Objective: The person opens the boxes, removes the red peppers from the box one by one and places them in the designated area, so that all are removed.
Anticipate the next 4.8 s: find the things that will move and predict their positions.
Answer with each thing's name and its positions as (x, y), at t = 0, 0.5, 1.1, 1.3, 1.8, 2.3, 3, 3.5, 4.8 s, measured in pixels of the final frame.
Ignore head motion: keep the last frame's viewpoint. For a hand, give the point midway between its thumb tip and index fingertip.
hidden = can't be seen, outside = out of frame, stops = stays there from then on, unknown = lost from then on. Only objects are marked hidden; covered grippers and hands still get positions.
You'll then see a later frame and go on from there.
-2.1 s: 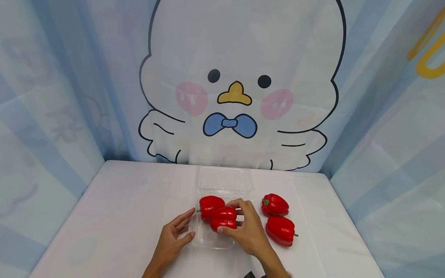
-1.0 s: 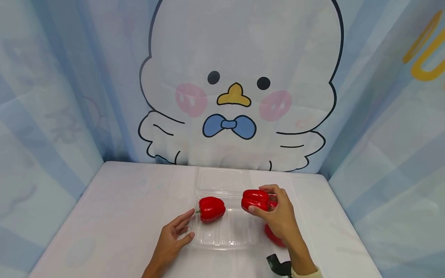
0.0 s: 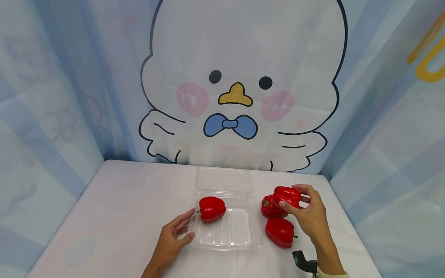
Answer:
red bell pepper: (286, 198) (299, 199) (306, 201) (307, 203) stops
right hand: (288, 193) (301, 194) (308, 195) (309, 196) (308, 199) (308, 198) (302, 188) (286, 184) (234, 195)

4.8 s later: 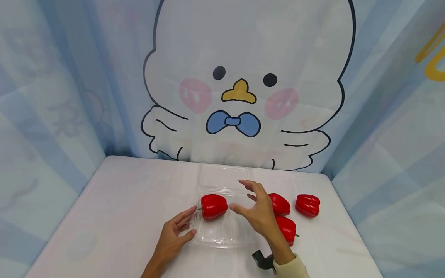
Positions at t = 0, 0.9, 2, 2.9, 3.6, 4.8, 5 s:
red bell pepper: (214, 206) (214, 206) (215, 204) (229, 201) (243, 200) (275, 202) (281, 203)
right hand: (236, 193) (214, 201) (212, 201) (225, 198) (240, 196) (273, 198) (278, 199)

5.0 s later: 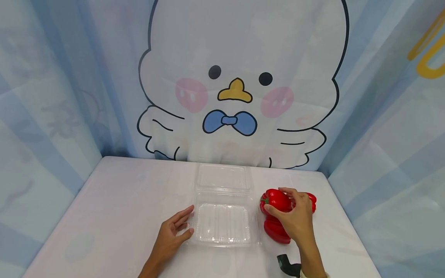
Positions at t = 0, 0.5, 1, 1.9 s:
red bell pepper: (278, 202) (290, 206) (303, 213) hidden
right hand: (275, 198) (287, 201) (301, 207) unknown

